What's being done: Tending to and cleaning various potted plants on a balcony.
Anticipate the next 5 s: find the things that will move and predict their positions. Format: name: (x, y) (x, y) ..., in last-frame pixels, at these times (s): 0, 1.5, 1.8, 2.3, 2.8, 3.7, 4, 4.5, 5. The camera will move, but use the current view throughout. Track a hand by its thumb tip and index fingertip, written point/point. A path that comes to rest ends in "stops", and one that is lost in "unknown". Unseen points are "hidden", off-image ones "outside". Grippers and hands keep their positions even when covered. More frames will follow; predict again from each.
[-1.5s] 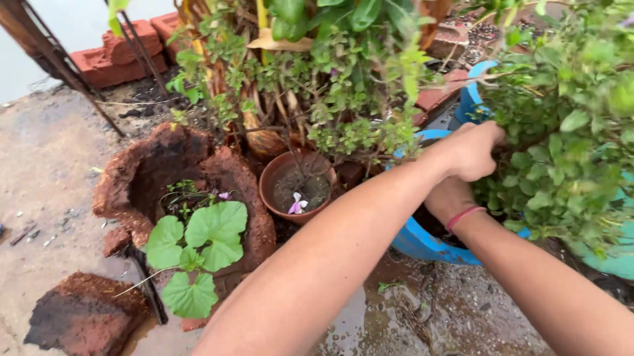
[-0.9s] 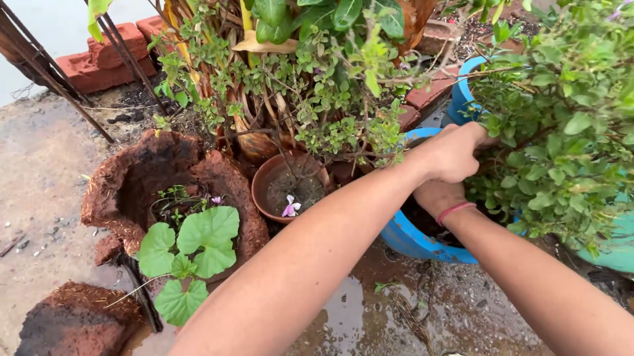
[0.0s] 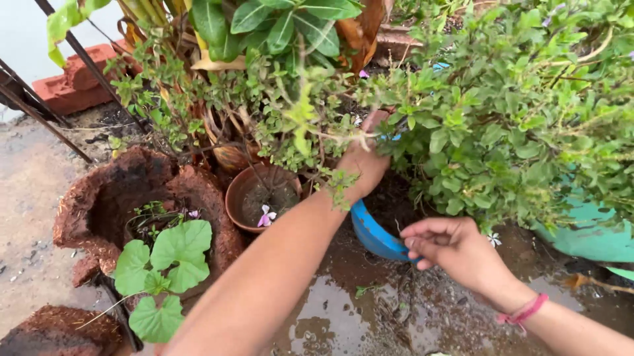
blue plastic pot with bushy plant: (411, 193) (411, 193) (411, 193) (411, 193) (411, 193) (413, 197) (427, 211) (436, 215) (424, 218)
left hand: (377, 157)/(385, 144) (418, 271)/(415, 265) (402, 264)/(409, 265) (410, 283)/(409, 271) (399, 231)/(378, 261) (382, 210)/(345, 195) (376, 201)/(354, 178) (387, 213)/(364, 185) (380, 230)/(349, 212)
right hand: (415, 241)/(404, 236) (453, 263)/(436, 258) (437, 286)/(430, 282) (427, 297)/(426, 298) (471, 306)/(459, 300) (462, 226)/(457, 234) (457, 267)/(445, 266) (473, 281)/(456, 272) (467, 273)/(452, 275)

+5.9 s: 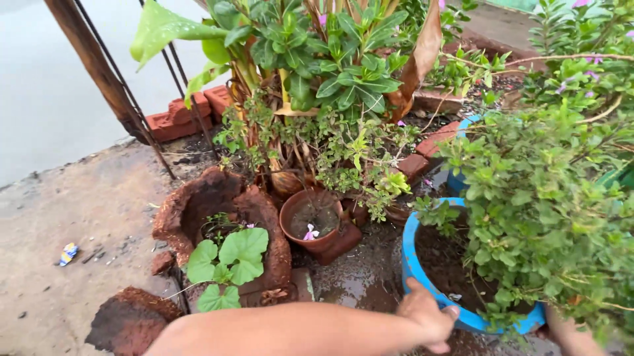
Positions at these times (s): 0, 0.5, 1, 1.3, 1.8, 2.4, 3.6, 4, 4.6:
left hand: (454, 310)/(399, 285) (335, 318)/(317, 309) (236, 222)/(232, 226) (193, 212)/(200, 202) (203, 217)/(211, 210) (236, 280)/(249, 260) (260, 291)/(261, 285) unknown
right hand: (548, 292)/(537, 304) (376, 309)/(375, 317) (310, 282)/(311, 282) (242, 241)/(236, 224) (211, 297)/(197, 279) (240, 279)/(219, 274) (222, 206)/(221, 208) (201, 191)/(204, 194) (229, 198)/(226, 203)

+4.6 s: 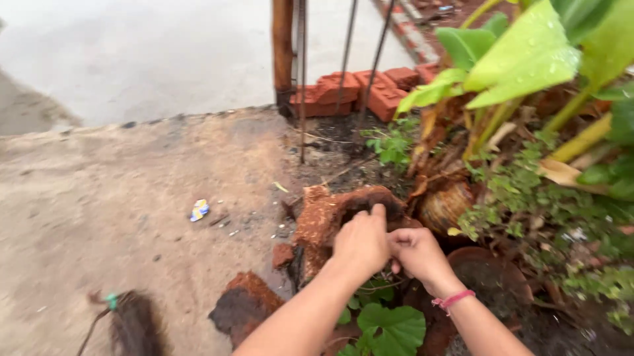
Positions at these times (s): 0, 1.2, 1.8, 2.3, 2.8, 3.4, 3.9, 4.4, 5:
left hand: (385, 243)/(372, 222) (381, 314)/(392, 307) (338, 269)/(338, 265) (351, 261)/(353, 251) (365, 235)/(364, 236) (319, 282)/(317, 279) (323, 275)/(329, 258) (331, 267)/(336, 258) (331, 281)/(325, 264)
right hand: (386, 243)/(380, 247) (384, 242)/(381, 244) (387, 254)/(379, 242) (382, 243)/(377, 240) (365, 243)/(365, 248) (382, 239)/(379, 238) (371, 241)/(374, 232) (372, 243)/(376, 243) (367, 234)/(364, 235)

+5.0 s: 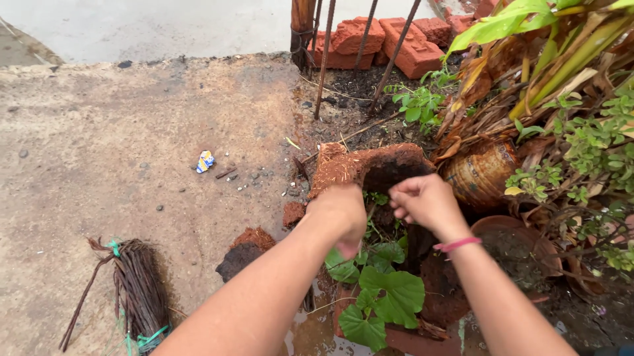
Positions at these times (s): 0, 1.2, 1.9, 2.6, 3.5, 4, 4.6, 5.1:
left hand: (352, 239)/(347, 222) (352, 226)/(351, 212) stops
right hand: (391, 196)/(386, 197) (389, 217)/(385, 207) (400, 214)/(396, 209) (391, 218)/(390, 208) (380, 230)/(377, 221) (386, 219)/(379, 212) (379, 214)/(384, 212) (383, 211)/(384, 209)

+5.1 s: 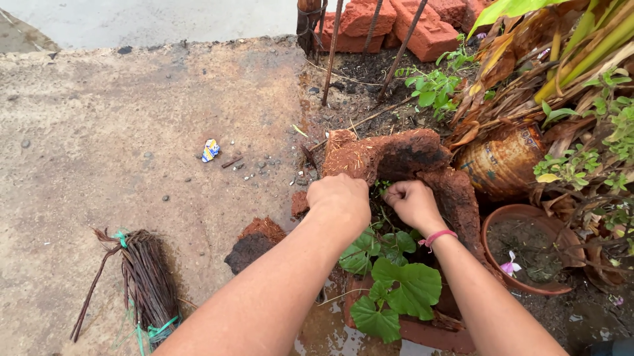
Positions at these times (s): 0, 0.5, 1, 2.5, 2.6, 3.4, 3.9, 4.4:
left hand: (352, 209)/(351, 195) (353, 207)/(352, 193) (353, 207)/(351, 194) (359, 231)/(359, 212) (359, 230)/(359, 213) (366, 222)/(366, 206) (368, 215)/(371, 199) (367, 215)/(371, 203)
right hand: (388, 196)/(389, 194) (377, 186)/(386, 178) (389, 194)/(390, 193) (385, 185)/(390, 185) (384, 185)/(389, 186) (376, 290)/(370, 275) (438, 200)/(427, 195) (415, 210)/(418, 212)

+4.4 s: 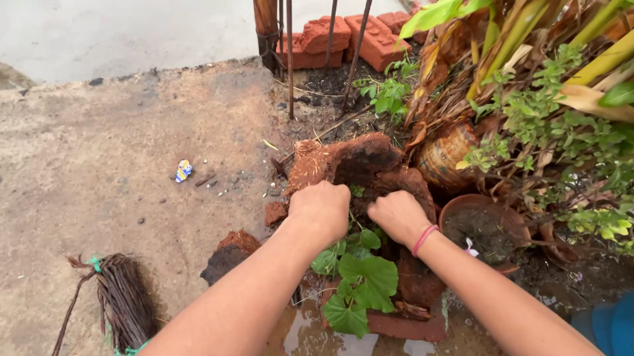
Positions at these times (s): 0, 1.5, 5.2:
right hand: (383, 214)/(385, 216) (355, 223)/(354, 210) unknown

